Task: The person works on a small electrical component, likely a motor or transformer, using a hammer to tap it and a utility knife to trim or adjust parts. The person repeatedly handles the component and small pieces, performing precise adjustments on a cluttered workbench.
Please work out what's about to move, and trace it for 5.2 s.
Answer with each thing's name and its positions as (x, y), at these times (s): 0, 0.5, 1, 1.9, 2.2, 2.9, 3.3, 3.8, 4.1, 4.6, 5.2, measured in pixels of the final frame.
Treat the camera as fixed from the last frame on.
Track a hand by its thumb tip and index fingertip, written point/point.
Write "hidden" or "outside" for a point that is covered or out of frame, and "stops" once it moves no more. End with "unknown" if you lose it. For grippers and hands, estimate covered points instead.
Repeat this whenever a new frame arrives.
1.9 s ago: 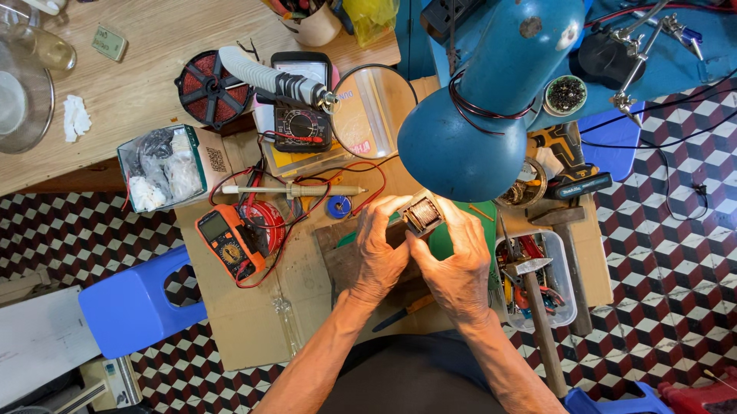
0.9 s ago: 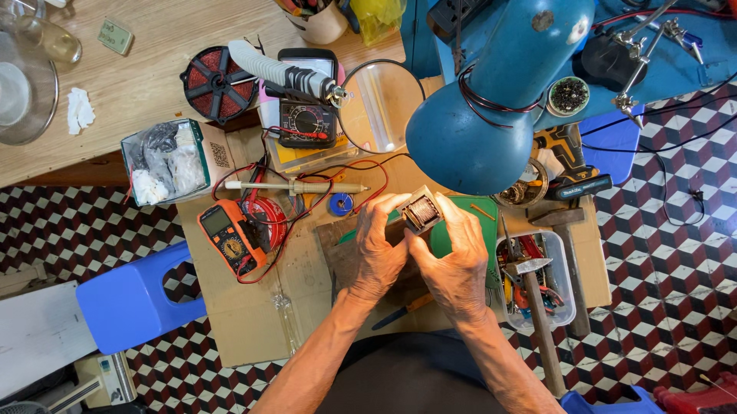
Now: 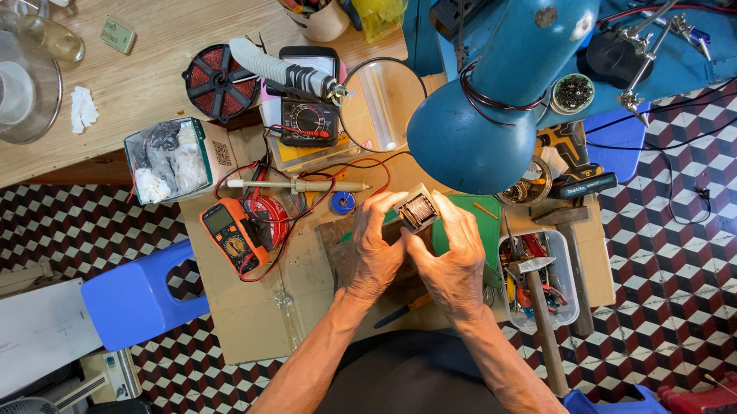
small metal transformer: (418, 210) (417, 211) (417, 212) (398, 241) (402, 254) (404, 252) (404, 252) (400, 256) (400, 257) (402, 256) (387, 263)
left hand: (411, 228)/(401, 194) (412, 229)/(400, 195) (408, 230)/(400, 195) (400, 259)/(390, 224) (397, 268)/(393, 239) (403, 274)/(397, 235) (404, 273)/(397, 234) (399, 275)/(391, 236) (404, 272)/(393, 236) (405, 274)/(394, 237) (391, 276)/(378, 244)
right hand: (409, 232)/(436, 192) (408, 233)/(435, 193) (407, 234)/(435, 193) (417, 246)/(419, 234) (422, 231)/(420, 228) (426, 234)/(424, 236) (426, 235)/(424, 237) (427, 235)/(420, 244) (420, 237)/(420, 238) (426, 236)/(424, 237) (408, 234)/(409, 238)

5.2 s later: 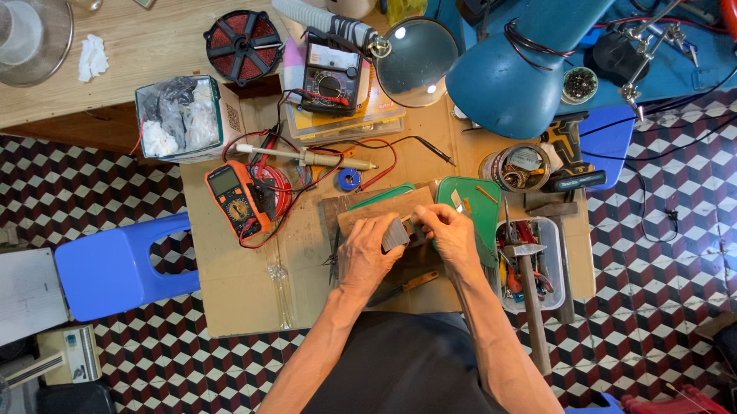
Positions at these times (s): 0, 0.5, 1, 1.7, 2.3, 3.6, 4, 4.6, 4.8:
small metal transformer: (398, 233) (399, 232) (390, 228) hidden hidden hidden (385, 224) stops
thin bamboo stick: (409, 217) (409, 217) (498, 201) (456, 214) (430, 195) (432, 207) (430, 218) (444, 217) (447, 221)
green-handled utility knife: (472, 230) (472, 230) (472, 230) (477, 222) (480, 216) (436, 234) (444, 223) (474, 246) (476, 253)
left hand: (401, 247)/(392, 214) (400, 247)/(392, 214) (402, 241)/(385, 204) (446, 230)/(447, 217) (418, 210)/(418, 202) (414, 219)/(421, 217) (420, 229)/(426, 223) (432, 235)/(427, 227) (438, 235)/(434, 229)
right hand: (419, 209)/(418, 215) (415, 214)/(413, 219) (518, 205)/(512, 204) (489, 215)/(473, 208) (475, 232)/(490, 214) (429, 238)/(446, 193) (438, 235)/(443, 197) (469, 244)/(483, 206) (472, 245)/(475, 215)

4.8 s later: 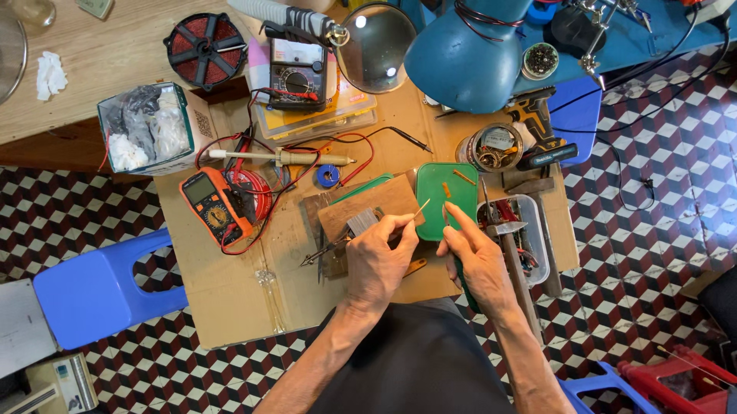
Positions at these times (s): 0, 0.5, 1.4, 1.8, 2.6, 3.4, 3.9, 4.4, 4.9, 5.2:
thin bamboo stick: (420, 209) (428, 216) (430, 217) (429, 220) (422, 224) (423, 225) (426, 230) stops
green-handled utility knife: (453, 239) (428, 235) (428, 234) (430, 234) (424, 240) (423, 238) (425, 245) stops
left hand: (413, 224)/(408, 219) (414, 226)/(416, 227) (413, 231)/(418, 230) (416, 232)/(421, 231) (412, 232)/(420, 230) (413, 235)/(423, 230) (416, 241)/(420, 235) (418, 245)/(424, 236) stops
right hand: (447, 231)/(448, 202) (428, 243)/(433, 203) (430, 240)/(430, 205) (433, 241)/(430, 208) (423, 249)/(426, 210) (425, 246)/(426, 212) (426, 253)/(424, 217) (429, 248)/(425, 222) stops

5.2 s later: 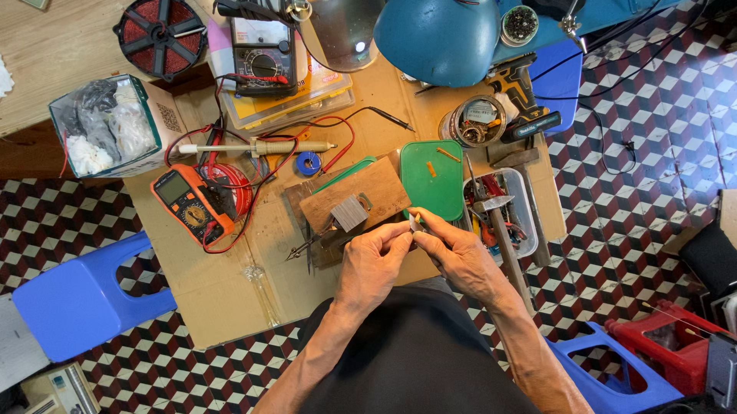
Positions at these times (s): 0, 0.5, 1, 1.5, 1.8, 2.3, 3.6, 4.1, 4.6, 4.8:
thin bamboo stick: (416, 220) (413, 227) (414, 220) (416, 223) (415, 233) (422, 212) (407, 180) (410, 191) stops
green-handled utility knife: (416, 230) (455, 219) (416, 234) (416, 233) (424, 227) (467, 230) (417, 202) (412, 208) stops
left hand: (409, 234)/(414, 223) (404, 236)/(415, 229) (407, 233)/(413, 225) (408, 237)/(414, 229) (411, 238)/(418, 229) (409, 224)/(414, 210) (395, 195)/(403, 190) (396, 205)/(405, 200) stops
right hand: (421, 237)/(412, 210) (451, 221)/(445, 201) (422, 243)/(415, 211) (423, 244)/(417, 214) (433, 233)/(419, 217) (442, 213)/(436, 208) (419, 212)/(429, 162) (413, 215)/(415, 175) stops

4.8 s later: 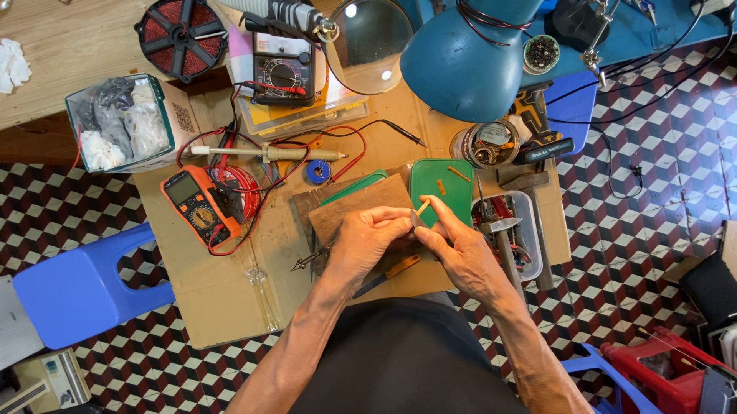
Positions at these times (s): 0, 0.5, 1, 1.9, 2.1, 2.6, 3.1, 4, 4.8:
thin bamboo stick: (421, 208) (423, 208) (427, 211) (429, 212) (429, 212) (429, 212) (425, 214) (422, 226) (412, 203)
green-handled utility knife: (420, 224) (421, 223) (424, 225) (425, 225) (426, 225) (426, 222) (423, 227) (435, 222) (454, 234)
left hand: (408, 220)/(415, 216) (407, 221)/(417, 215) (414, 224)/(421, 217) (418, 223)/(423, 218) (418, 225)/(423, 218) (417, 226)/(424, 218) (412, 228)/(418, 222) (418, 231)/(422, 224) (390, 216)/(396, 207)
right hand: (423, 233)/(430, 193) (424, 232)/(433, 194) (428, 234)/(436, 194) (427, 233)/(435, 195) (428, 231)/(430, 197) (431, 230)/(428, 200) (428, 234)/(428, 198) (436, 228)/(426, 209) (442, 184)/(428, 190)

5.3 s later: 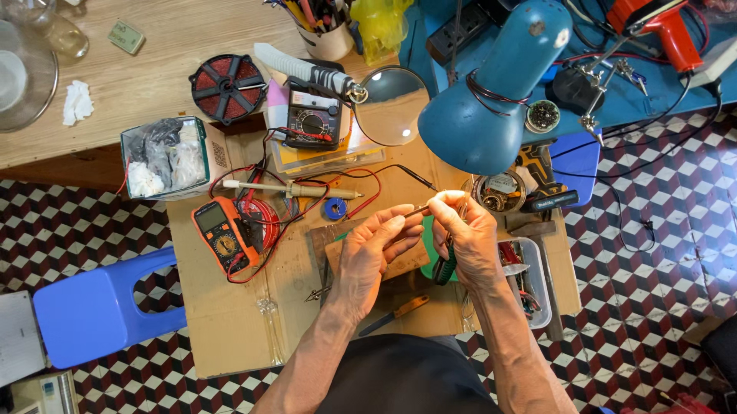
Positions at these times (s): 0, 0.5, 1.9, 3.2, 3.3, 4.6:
green-handled utility knife: (449, 248) (447, 240) (451, 235) (426, 228) stops
left hand: (396, 220)/(411, 210) (398, 216)/(390, 181) (405, 218)/(405, 208) (412, 219)/(427, 214) stops
right hand: (437, 203)/(432, 205) (435, 196)/(435, 192) (444, 197)/(442, 189) (425, 235)/(432, 202) (425, 234)/(432, 201) (425, 232)/(425, 205)

